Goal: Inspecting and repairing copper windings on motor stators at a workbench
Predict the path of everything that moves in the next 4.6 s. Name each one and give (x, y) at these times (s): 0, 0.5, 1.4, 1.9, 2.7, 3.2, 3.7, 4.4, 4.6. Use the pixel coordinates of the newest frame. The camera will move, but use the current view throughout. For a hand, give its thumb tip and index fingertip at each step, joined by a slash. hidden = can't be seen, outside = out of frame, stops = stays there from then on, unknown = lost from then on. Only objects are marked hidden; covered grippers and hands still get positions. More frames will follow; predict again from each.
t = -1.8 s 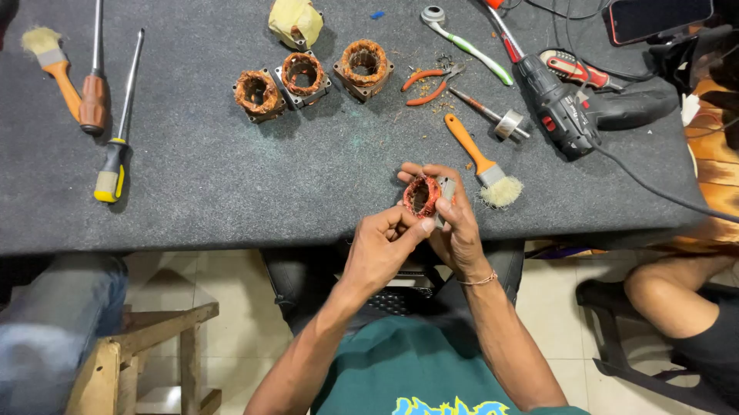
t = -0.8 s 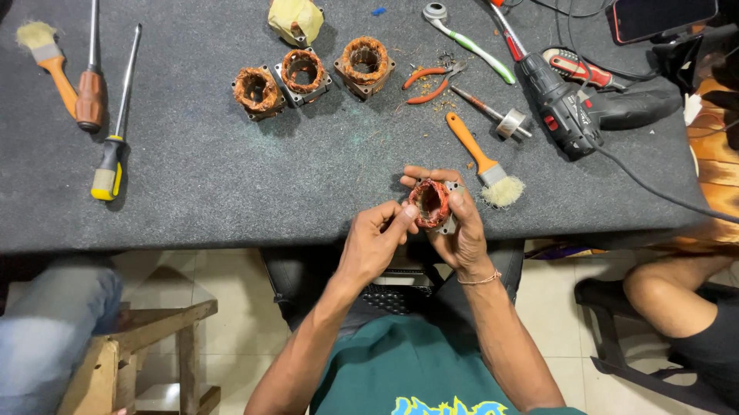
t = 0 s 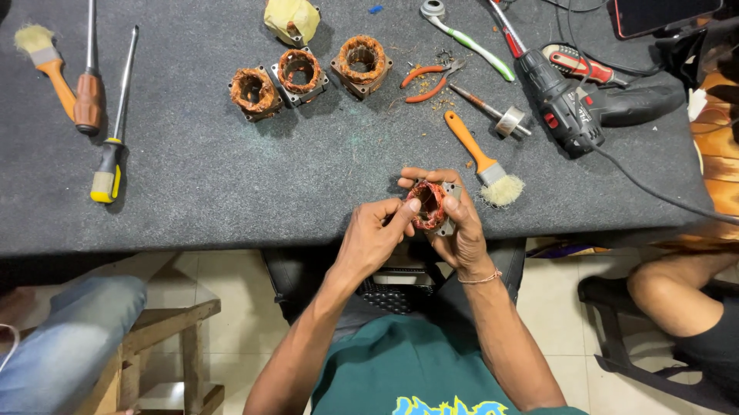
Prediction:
motor stator with reddish copper windings: (432, 206) (432, 207) (432, 206) (432, 207) (434, 213) (422, 222) (418, 221) (420, 208) (424, 207)
left hand: (415, 202)/(415, 233) (415, 205)/(414, 234) (414, 206)/(415, 233) (414, 207)/(415, 233) (401, 203)/(407, 224) (399, 220)/(412, 229) (414, 229)/(416, 239) (418, 229)/(421, 231) (416, 223)/(429, 227)
right hand: (449, 198)/(431, 178) (449, 200)/(423, 174) (450, 197)/(424, 175) (452, 195)/(424, 174) (448, 211)/(427, 179) (411, 244)/(408, 199) (405, 254)/(404, 185) (438, 245)/(402, 178) (444, 235)/(405, 176)

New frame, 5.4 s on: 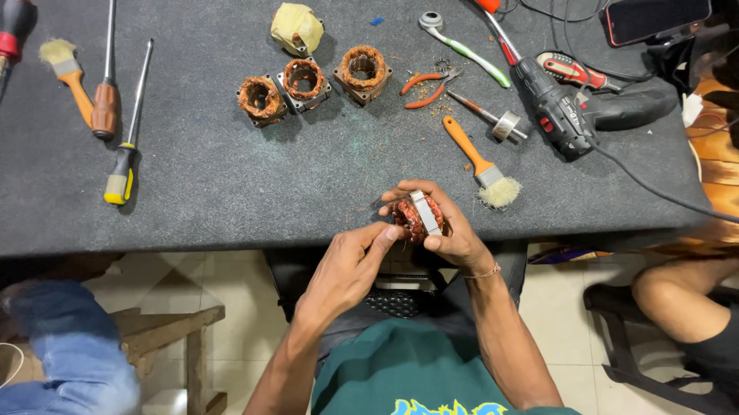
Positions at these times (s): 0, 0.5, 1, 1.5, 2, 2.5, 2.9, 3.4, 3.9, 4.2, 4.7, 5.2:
left hand: (390, 229)/(395, 256) (387, 229)/(408, 254) (410, 233)/(410, 267) (407, 230)/(401, 271) (415, 230)/(406, 265) (405, 235)/(414, 257) (404, 240)/(419, 254) (404, 240)/(421, 250) (406, 236)/(419, 249) (407, 235)/(420, 251) (407, 236)/(424, 249) (411, 235)/(419, 255)
right hand: (426, 248)/(400, 186) (430, 244)/(401, 185) (433, 239)/(401, 183) (435, 238)/(401, 182) (439, 233)/(402, 180) stops

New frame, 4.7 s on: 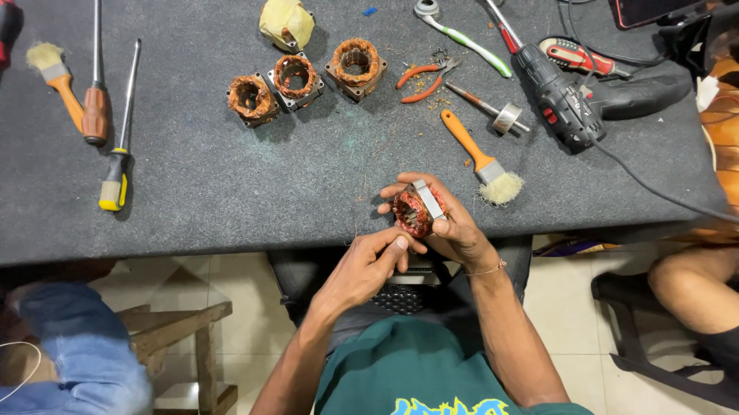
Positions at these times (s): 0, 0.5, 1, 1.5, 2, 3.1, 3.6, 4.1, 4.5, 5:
left hand: (403, 238)/(420, 251) (406, 238)/(415, 258) (412, 233)/(408, 248) (414, 234)/(414, 234) (412, 238)/(412, 234) (412, 233)/(413, 226) (414, 233)/(412, 226) (417, 236)/(419, 230) (426, 235)/(413, 254) (424, 237)/(420, 239)

